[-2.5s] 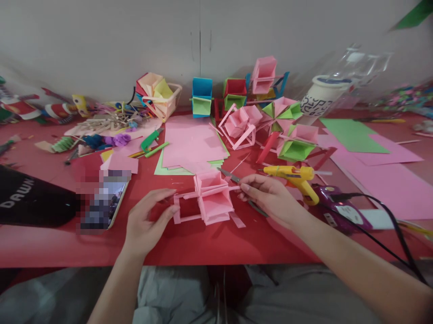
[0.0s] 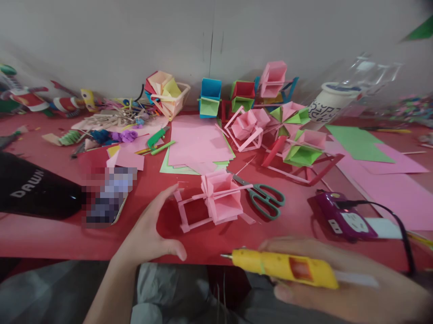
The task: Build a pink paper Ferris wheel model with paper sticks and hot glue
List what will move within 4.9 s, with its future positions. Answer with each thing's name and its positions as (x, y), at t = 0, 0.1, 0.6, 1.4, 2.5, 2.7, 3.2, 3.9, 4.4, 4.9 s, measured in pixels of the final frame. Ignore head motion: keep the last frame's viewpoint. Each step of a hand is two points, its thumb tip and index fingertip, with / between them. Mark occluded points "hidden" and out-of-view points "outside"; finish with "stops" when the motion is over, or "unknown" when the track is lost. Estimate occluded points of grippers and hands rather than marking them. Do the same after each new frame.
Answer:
pink paper Ferris wheel model: (217, 198) (218, 198) (218, 194) (226, 197) stops
yellow hot glue gun: (291, 269) (263, 274) (244, 241) (245, 241) (243, 240) (242, 238) (244, 243) (239, 252) stops
left hand: (189, 250)/(176, 187) (189, 250)/(174, 187) (195, 230)/(183, 193) (211, 237)/(201, 202) (192, 231)/(192, 199) (195, 227)/(195, 200) (188, 212)/(194, 205) (195, 217)/(199, 212) stops
right hand: (280, 293)/(263, 255) (258, 299)/(241, 270) (234, 244)/(231, 242) (236, 242)/(238, 242) (236, 238)/(241, 243) (234, 237)/(236, 240) (234, 240)/(231, 238) (234, 243)/(241, 250) (233, 241)/(243, 251) (234, 241)/(245, 251)

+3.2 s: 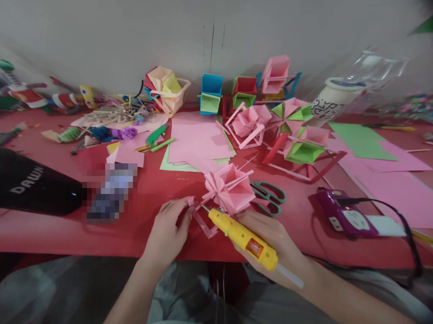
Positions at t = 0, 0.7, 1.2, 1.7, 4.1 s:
yellow hot glue gun: (245, 239) (240, 248) (239, 249) (238, 248) hidden
left hand: (188, 209)/(194, 202) (195, 214)/(199, 209) (195, 214)/(201, 209) (195, 215)/(201, 210) (195, 223)/(204, 226)
right hand: (234, 236)/(231, 235) (234, 239)/(241, 246) (233, 238)/(243, 248) (234, 237)/(245, 248) unknown

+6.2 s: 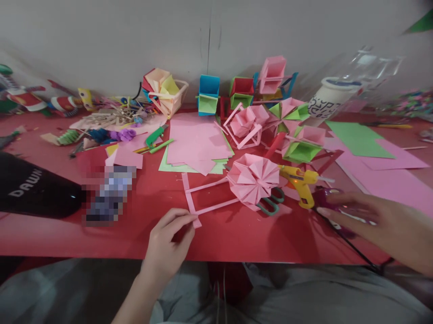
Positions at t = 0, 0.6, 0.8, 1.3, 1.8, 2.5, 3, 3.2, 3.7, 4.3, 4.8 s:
pink paper Ferris wheel model: (244, 184) (242, 184) (240, 183) (222, 182) (215, 184) (204, 187) (213, 187) (215, 188) (216, 188) (218, 191) (218, 192)
left hand: (190, 223)/(198, 219) (193, 221)/(199, 217) (193, 221)/(200, 216) (195, 221)/(201, 219) (194, 221)/(201, 218) (195, 221)/(201, 220) (194, 219)/(185, 207) (198, 222)/(188, 202) (198, 215)/(188, 202) (197, 213)/(189, 186) (198, 213)/(191, 189)
right hand: (320, 209)/(325, 204) (270, 189)/(265, 186) (263, 188)/(259, 184) (234, 191)/(230, 188) (225, 187)/(226, 191) (206, 189)/(204, 194) (238, 211)/(220, 151) (232, 211)/(214, 155) (223, 205)/(215, 168) (222, 210)/(215, 169) (224, 212)/(218, 172)

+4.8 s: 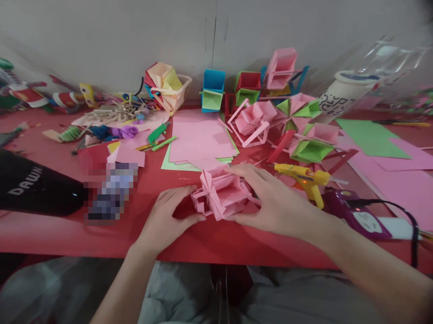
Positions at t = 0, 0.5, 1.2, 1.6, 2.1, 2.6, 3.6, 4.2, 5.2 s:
left hand: (201, 214)/(194, 189) (202, 210)/(197, 191) (201, 207)/(198, 191) (200, 204)/(200, 194) (198, 204)/(198, 194) stops
right hand: (229, 215)/(223, 172) (230, 214)/(225, 174) (230, 215)/(225, 175) (232, 215)/(224, 177) (232, 214)/(224, 178) (232, 215)/(223, 179) (233, 215)/(222, 180) (231, 216)/(222, 179) (252, 192)/(238, 179)

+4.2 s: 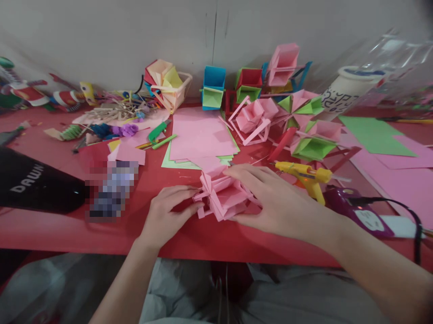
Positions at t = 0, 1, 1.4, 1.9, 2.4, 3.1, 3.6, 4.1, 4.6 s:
pink paper Ferris wheel model: (224, 194) (224, 194) (221, 194) (221, 194) (222, 193) (219, 197) (215, 198) (214, 191) (205, 189)
left hand: (199, 203)/(198, 193) (196, 203)/(196, 194) (195, 199)/(196, 190) (194, 198)/(194, 190) (195, 197)/(194, 190) (191, 196)/(191, 194) (187, 185)/(184, 186) (170, 163)/(170, 154) (229, 248)/(202, 217)
right hand: (232, 213)/(223, 176) (252, 190)/(239, 176) (268, 206)/(254, 173) (261, 190)/(254, 180) (246, 187)/(243, 184) (248, 190)/(244, 193) (245, 202)/(243, 203) (237, 212)/(237, 211) (238, 204)/(238, 209)

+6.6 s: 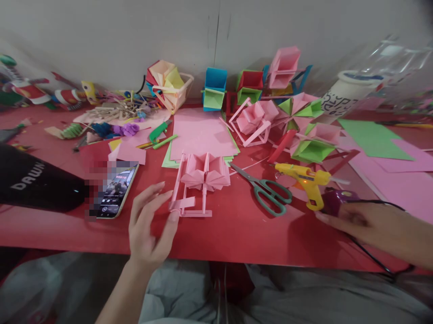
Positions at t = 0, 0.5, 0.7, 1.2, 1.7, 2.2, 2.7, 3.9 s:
yellow hot glue gun: (309, 179) (309, 178) (309, 178) (307, 175) (278, 213) (267, 213) (257, 213) hidden
left hand: (172, 210)/(172, 193) (188, 242)/(198, 240) (191, 241)/(201, 239) (193, 234)/(200, 231) (198, 225)/(197, 223) (174, 221)/(169, 213) (181, 207)/(185, 200) (180, 209)/(184, 199)

